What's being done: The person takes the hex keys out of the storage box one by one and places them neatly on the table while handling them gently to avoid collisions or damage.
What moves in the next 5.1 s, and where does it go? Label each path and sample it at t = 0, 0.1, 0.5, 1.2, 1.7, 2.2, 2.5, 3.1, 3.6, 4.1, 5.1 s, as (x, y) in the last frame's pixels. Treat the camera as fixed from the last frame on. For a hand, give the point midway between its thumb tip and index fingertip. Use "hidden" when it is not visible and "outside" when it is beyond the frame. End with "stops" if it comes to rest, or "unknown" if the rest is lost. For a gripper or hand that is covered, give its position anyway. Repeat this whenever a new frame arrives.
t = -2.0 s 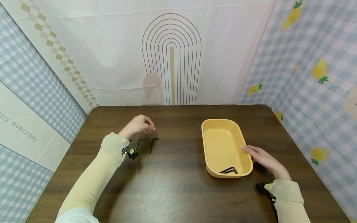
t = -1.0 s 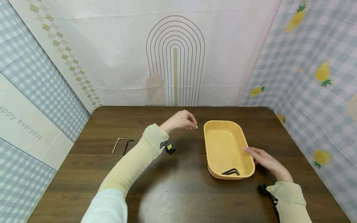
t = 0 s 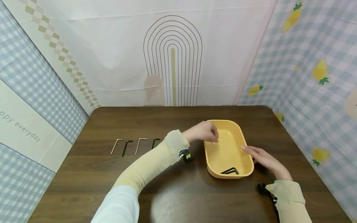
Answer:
black hex key: (230, 169) (230, 169) (230, 169) (230, 169) (230, 169) (233, 170) (233, 172) (232, 172) (231, 167) (229, 149) (221, 131)
left hand: (219, 140) (220, 143) (225, 152) (227, 162) (229, 171) (229, 171) (230, 169) (229, 170) (228, 169) (228, 151) (222, 133)

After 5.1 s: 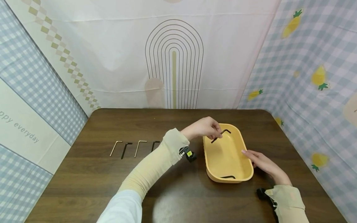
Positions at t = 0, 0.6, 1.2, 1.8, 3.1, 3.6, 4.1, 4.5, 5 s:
black hex key: (221, 134) (196, 128) (171, 123) (167, 133) (167, 143) stops
left hand: (222, 136) (199, 128) (174, 125) (169, 135) (169, 146) stops

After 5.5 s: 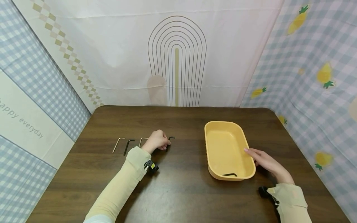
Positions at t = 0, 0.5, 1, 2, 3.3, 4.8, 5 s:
left hand: (170, 144) (171, 144) (174, 137) (223, 135) (235, 164) (237, 178) (235, 178)

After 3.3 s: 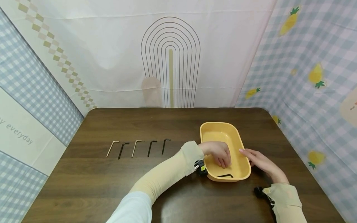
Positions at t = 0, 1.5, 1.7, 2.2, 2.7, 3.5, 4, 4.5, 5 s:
black hex key: (226, 175) (227, 180) (225, 180) (224, 180) (225, 180) (227, 174) (229, 168) (231, 160) (226, 144)
left hand: (231, 165) (232, 178) (231, 179) (230, 180) (230, 179) (233, 177) (238, 168) (240, 158) (233, 140)

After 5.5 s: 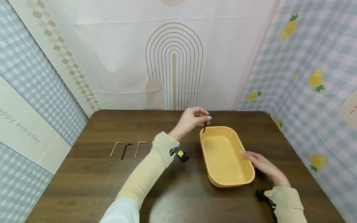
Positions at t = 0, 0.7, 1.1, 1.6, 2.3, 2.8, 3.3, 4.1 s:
black hex key: (206, 122) (184, 125) (183, 139) (181, 146) stops
left hand: (212, 117) (189, 120) (187, 135) (186, 142) (184, 143) stops

